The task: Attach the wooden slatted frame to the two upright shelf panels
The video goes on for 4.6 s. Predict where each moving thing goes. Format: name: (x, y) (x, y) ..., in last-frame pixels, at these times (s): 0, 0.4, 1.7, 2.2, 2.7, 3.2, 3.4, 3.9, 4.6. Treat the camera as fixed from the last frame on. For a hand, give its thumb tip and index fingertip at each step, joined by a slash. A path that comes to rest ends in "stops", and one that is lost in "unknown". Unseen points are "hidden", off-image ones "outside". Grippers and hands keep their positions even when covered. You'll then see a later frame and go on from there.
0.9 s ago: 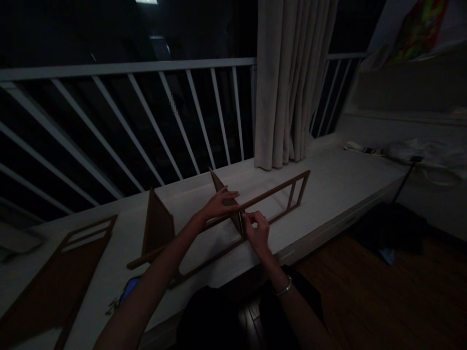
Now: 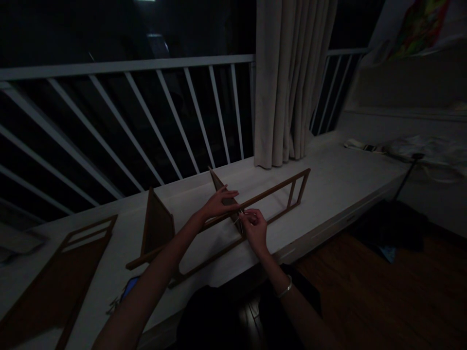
small metal hex key: (239, 216) (238, 216) (241, 215) (242, 213) (245, 213) (240, 216) (240, 215) (237, 216) (241, 207)

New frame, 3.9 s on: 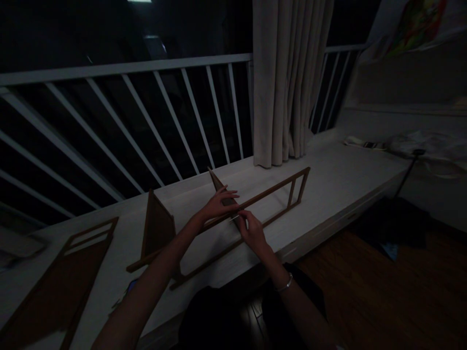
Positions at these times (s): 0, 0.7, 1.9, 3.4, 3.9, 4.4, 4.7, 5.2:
small metal hex key: (236, 217) (241, 207) (242, 213) (242, 215) (237, 222) (236, 222) (235, 222) (238, 219)
left hand: (237, 208)/(239, 198) (237, 208)/(239, 199) (237, 208)/(239, 199) (237, 208)/(239, 200) (236, 211)/(235, 208) (236, 214)/(234, 208) (235, 208)/(234, 207) (238, 208)/(237, 206)
right hand: (243, 220)/(238, 214) (244, 213)/(243, 212) (247, 213)/(253, 207) (246, 216)/(242, 220) (242, 219)/(240, 225) (241, 220)/(238, 226) (242, 221)/(238, 220) (244, 219)/(240, 217)

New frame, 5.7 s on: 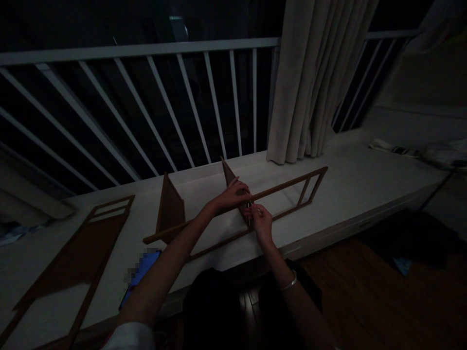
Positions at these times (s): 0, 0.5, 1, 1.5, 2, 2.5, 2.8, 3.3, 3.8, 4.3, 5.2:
wooden slatted frame with two shelf panels: (236, 203) (237, 203) (236, 203) (237, 203) (238, 203) (238, 203) (237, 203) (238, 203) (236, 206) (236, 214) (237, 243)
small metal hex key: (250, 208) (249, 211) (249, 209) (251, 206) (252, 207) (254, 206) (254, 207) (255, 207) (256, 217) (250, 261) (255, 276)
left hand: (251, 197)/(250, 195) (250, 197)/(250, 194) (251, 197)/(250, 195) (252, 201)/(251, 195) (252, 201)/(250, 195) (252, 200)/(250, 195) (250, 196)/(250, 195) (251, 204)/(251, 198) (250, 204)/(250, 202) (252, 215)/(251, 213) (253, 247)/(258, 229)
right hand: (255, 206)/(251, 206) (255, 206)/(252, 205) (256, 207)/(252, 207) (256, 206)/(251, 207) (254, 205)/(251, 210) (256, 210)/(254, 217) (259, 208)/(255, 210) (263, 204)/(258, 205) (261, 215)/(255, 218) (254, 258)/(250, 261) (255, 279)/(252, 280)

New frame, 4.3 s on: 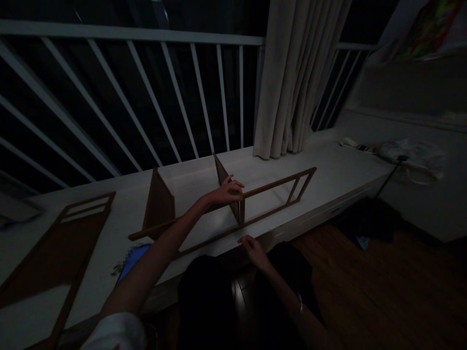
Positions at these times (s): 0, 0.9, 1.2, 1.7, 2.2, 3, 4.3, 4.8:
wooden slatted frame with two shelf panels: (228, 200) (230, 222) (231, 219) stops
small metal hex key: (240, 242) (245, 255) (246, 251) (245, 252) (245, 250) (245, 250) (243, 247) (242, 247)
left hand: (241, 200)/(241, 198) (243, 224)/(247, 210) (246, 211)/(246, 203) (232, 178)/(232, 178) (232, 194)/(240, 192) (231, 195)/(237, 193) stops
right hand: (244, 238)/(240, 242) (245, 257)/(242, 260) (247, 252)/(244, 254) (246, 251)/(245, 254) (245, 251)/(243, 252) (244, 250)/(242, 252) (243, 245)/(240, 252) (245, 245)/(239, 251)

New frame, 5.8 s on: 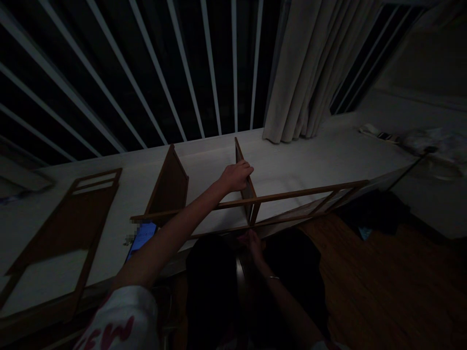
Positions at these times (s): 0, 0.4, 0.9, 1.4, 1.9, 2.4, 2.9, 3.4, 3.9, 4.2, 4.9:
small metal hex key: (248, 233) (249, 233) (249, 233) (251, 233) (254, 232) (251, 231) (251, 232) (250, 232) (250, 228) (250, 225) (252, 214)
right hand: (252, 230)/(247, 236) (252, 232)/(248, 233) (251, 233)/(248, 236) (254, 233)/(253, 234) (255, 234)/(262, 232) (254, 233)/(253, 238) (253, 233)/(249, 236) (253, 231)/(249, 235) (245, 247)/(242, 252) (244, 249)/(240, 248) (260, 213)/(253, 216)

